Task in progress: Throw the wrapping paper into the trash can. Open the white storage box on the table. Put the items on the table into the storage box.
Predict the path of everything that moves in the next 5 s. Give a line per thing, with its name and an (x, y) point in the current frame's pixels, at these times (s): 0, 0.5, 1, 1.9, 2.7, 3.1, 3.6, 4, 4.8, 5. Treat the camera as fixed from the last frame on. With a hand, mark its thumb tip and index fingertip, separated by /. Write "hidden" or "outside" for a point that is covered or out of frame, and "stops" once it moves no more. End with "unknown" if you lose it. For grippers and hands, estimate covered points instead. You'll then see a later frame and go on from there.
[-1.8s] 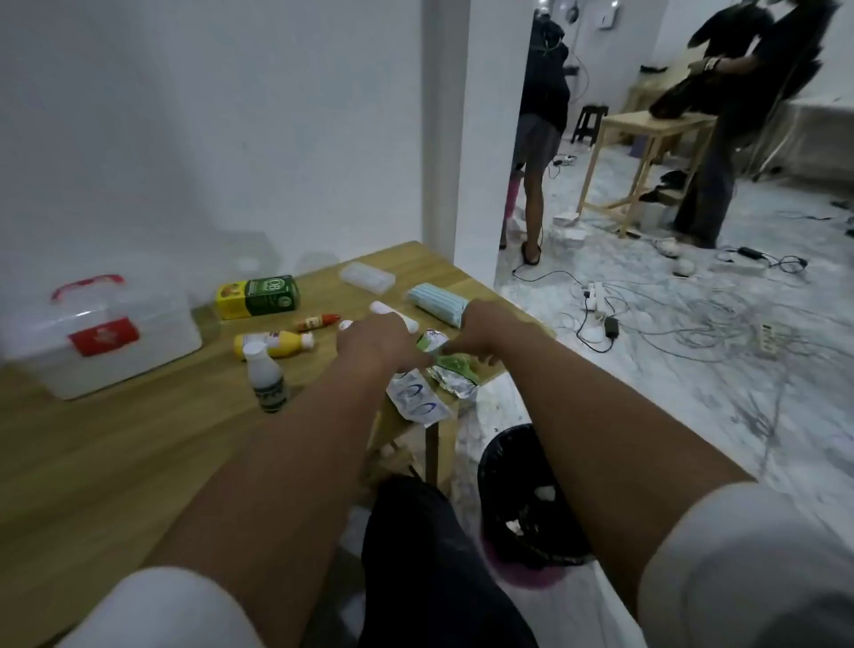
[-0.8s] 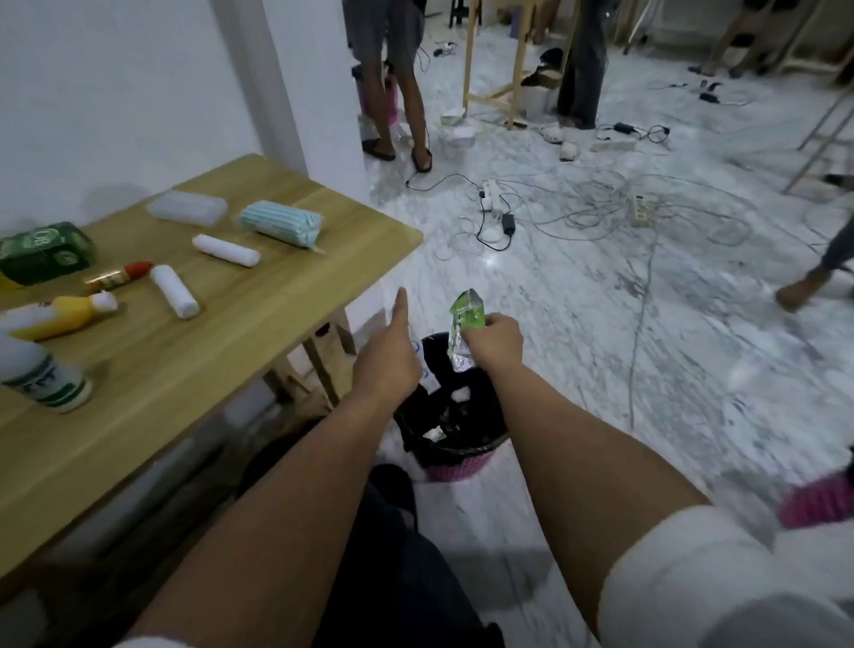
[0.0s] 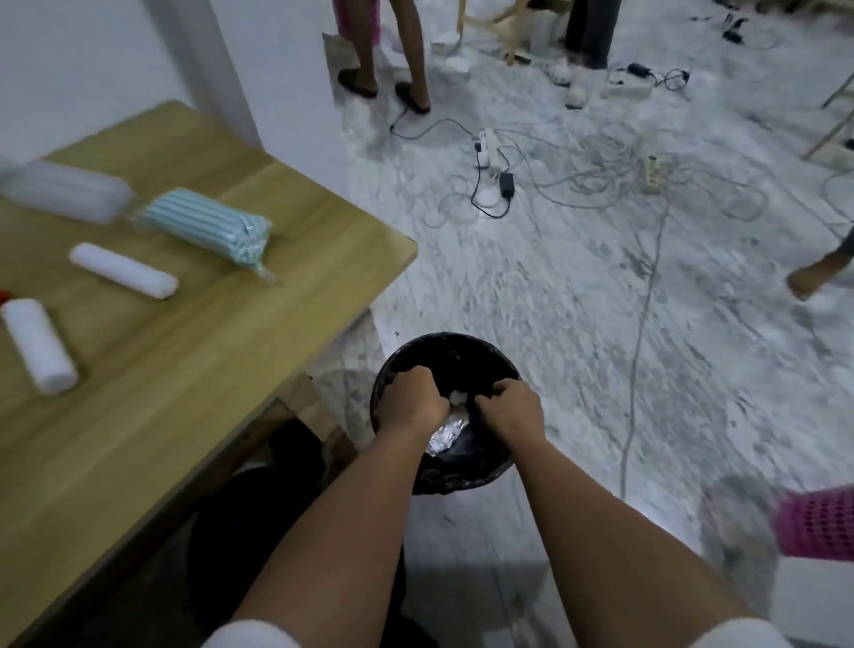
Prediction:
left hand: (437, 400)/(428, 400) (361, 361)/(344, 327) unknown
right hand: (479, 401)/(490, 411) (392, 352)/(412, 300) outside outside outside unknown

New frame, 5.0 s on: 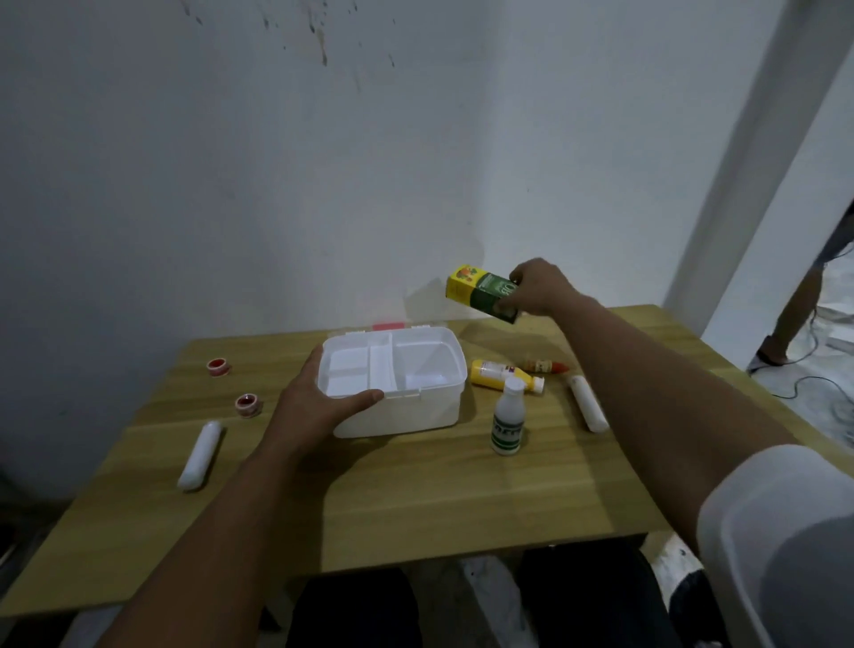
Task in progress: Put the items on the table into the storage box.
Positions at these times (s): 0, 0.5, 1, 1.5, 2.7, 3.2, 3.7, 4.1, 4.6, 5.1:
green and yellow carton: (483, 293) (440, 349) (403, 365) (406, 377) stops
small clear plastic case: (598, 332) (598, 332) (598, 332) (598, 332) (548, 312) (427, 350) (416, 350) (403, 365) stops
right hand: (499, 312)/(513, 292) (462, 351)/(453, 312) (414, 380)/(417, 355) (421, 347)/(425, 329) (563, 336)/(577, 323) (460, 355)/(447, 324) (435, 366)/(425, 333) (410, 380)/(399, 347) (404, 376)/(400, 351) (518, 313)/(514, 308)

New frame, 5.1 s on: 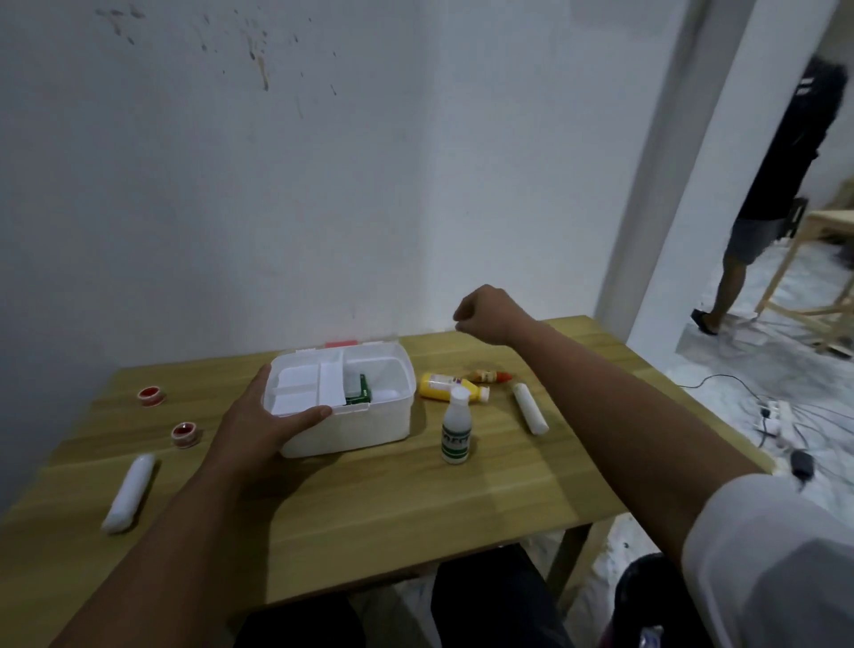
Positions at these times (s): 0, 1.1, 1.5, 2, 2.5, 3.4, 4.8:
pack of blue face masks: hidden (378, 381) (354, 399) hidden hidden hidden hidden
yellow bottle with white cap: (450, 389) (450, 389) (450, 389) (450, 389) (450, 389) (416, 315) (385, 370)
white bottle with green label: (456, 426) (456, 426) (456, 426) (456, 426) (456, 426) (456, 426) (434, 367)
right hand: (463, 327)/(459, 323) (404, 384)/(390, 355) (373, 396)/(366, 391) (357, 403)/(354, 400) (449, 347)/(444, 348) (434, 303)/(431, 288) (430, 345)/(437, 326)

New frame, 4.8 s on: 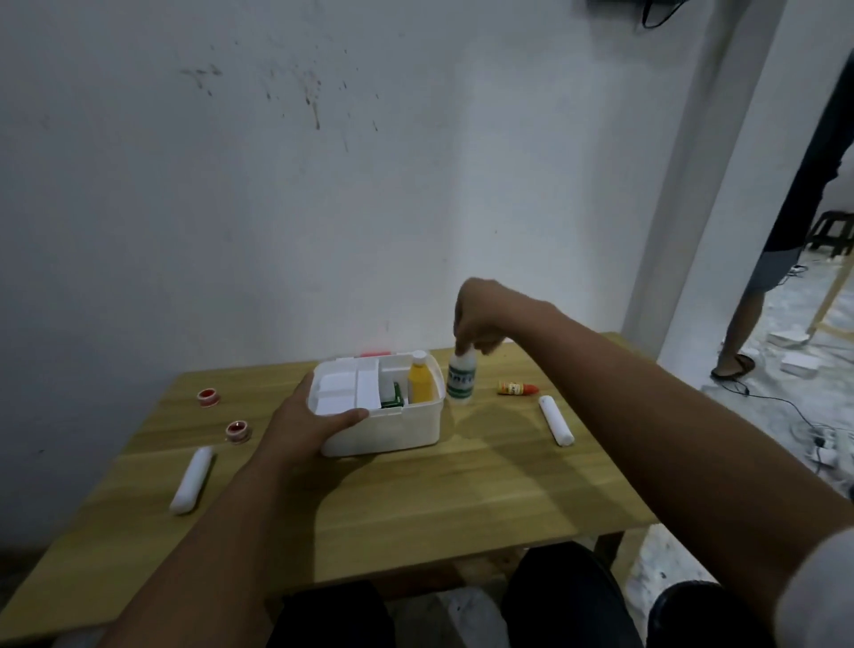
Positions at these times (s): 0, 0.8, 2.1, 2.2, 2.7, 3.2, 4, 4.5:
white bottle with green label: (462, 373) (421, 384) stops
small orange bottle with red cap: (518, 389) (518, 389) (403, 387) (404, 394) stops
white gauze roll: (591, 400) (591, 400) (591, 400) (591, 400) (591, 400) (566, 403) (530, 407) (431, 345)
white gauze roll: (555, 420) (555, 420) (555, 420) (555, 420) (555, 420) (555, 420) (512, 401) (420, 347)
right hand: (458, 353)/(465, 336) (413, 363)/(428, 354) (399, 365)/(394, 361) (405, 370)/(400, 365) (396, 390)/(393, 380) (532, 413)/(574, 397) (509, 409)/(514, 390) (416, 358)/(436, 338)

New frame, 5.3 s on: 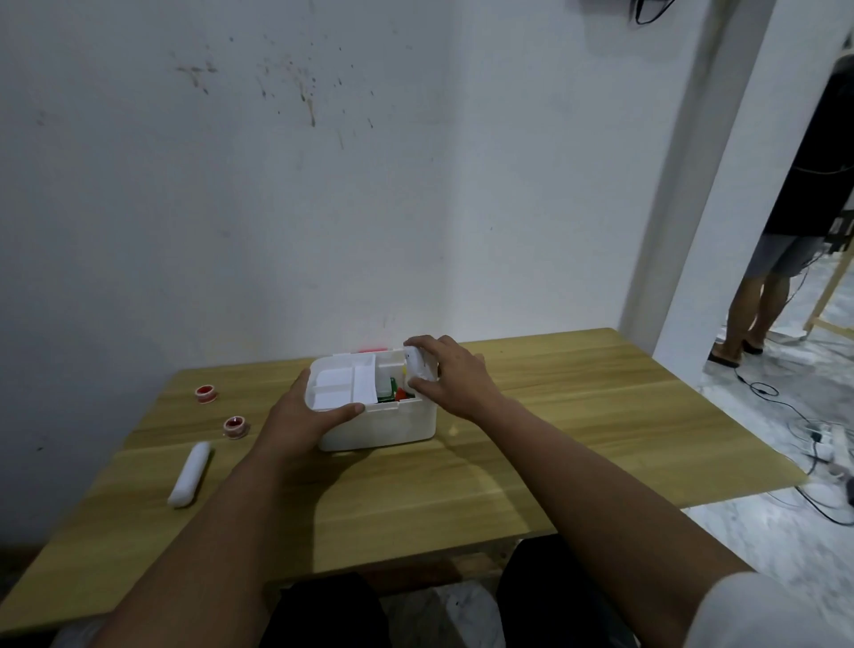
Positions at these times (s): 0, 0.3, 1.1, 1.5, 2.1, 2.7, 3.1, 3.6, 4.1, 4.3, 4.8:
white gauze roll: (423, 363) (423, 366) (409, 392) stops
white gauze roll: (412, 363) (412, 367) (392, 392) stops
red and white tape roll: (235, 426) (235, 426) (235, 426) (235, 426) (227, 411) (220, 399) (232, 400) (255, 418) (298, 360) (336, 389) hidden
red and white tape roll: (205, 393) (205, 393) (205, 393) (205, 393) (205, 393) hidden hidden hidden (291, 354) (332, 380) hidden
left hand: (361, 406)/(328, 365) (361, 406)/(327, 365) (361, 404)/(330, 364) (345, 389)/(330, 366) (244, 417)/(250, 423) (232, 406)/(213, 389) (252, 410)/(234, 396) (274, 426)/(253, 412) (326, 362)/(304, 349) (362, 393)/(340, 374) (343, 384)/(334, 405)
right hand: (411, 381)/(409, 343) (407, 386)/(415, 350) (412, 381)/(430, 347) (406, 409)/(421, 351) stops

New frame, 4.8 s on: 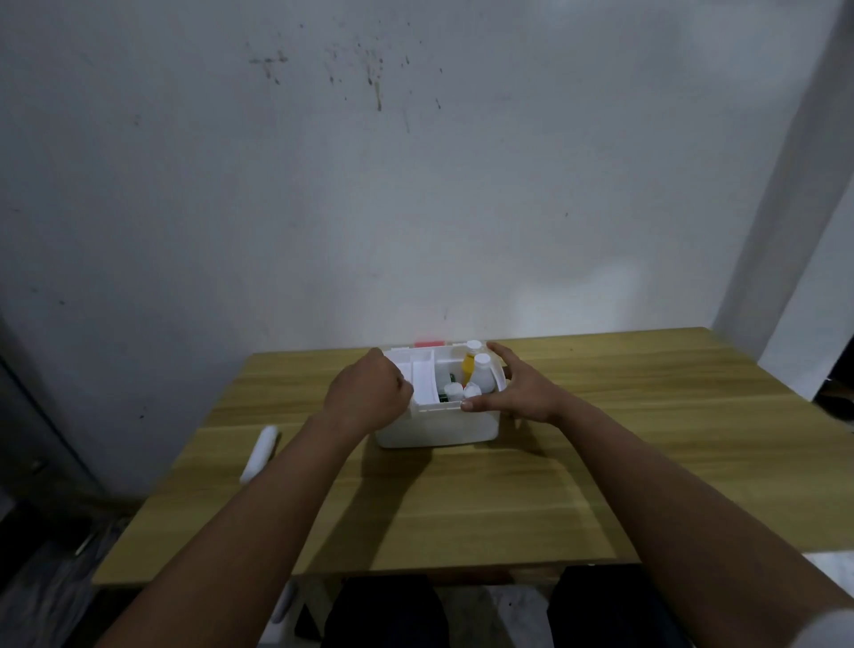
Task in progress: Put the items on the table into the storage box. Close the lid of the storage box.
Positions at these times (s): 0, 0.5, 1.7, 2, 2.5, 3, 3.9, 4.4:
white gauze roll: (259, 454) (259, 454) (256, 473) (302, 403) (425, 378) stops
left hand: (404, 379)/(394, 400) (411, 375)/(395, 385) (283, 433)/(264, 429) (311, 394)/(299, 384) (434, 362)/(419, 360) (388, 331)/(376, 342) (384, 286)/(385, 317) (369, 295)/(373, 330)
right hand: (465, 411)/(486, 346) (465, 410)/(487, 345) (465, 411)/(485, 346) (467, 410)/(485, 346) (466, 408)/(488, 346) (500, 341)/(497, 356) (483, 293)/(483, 318) (491, 299)/(497, 339)

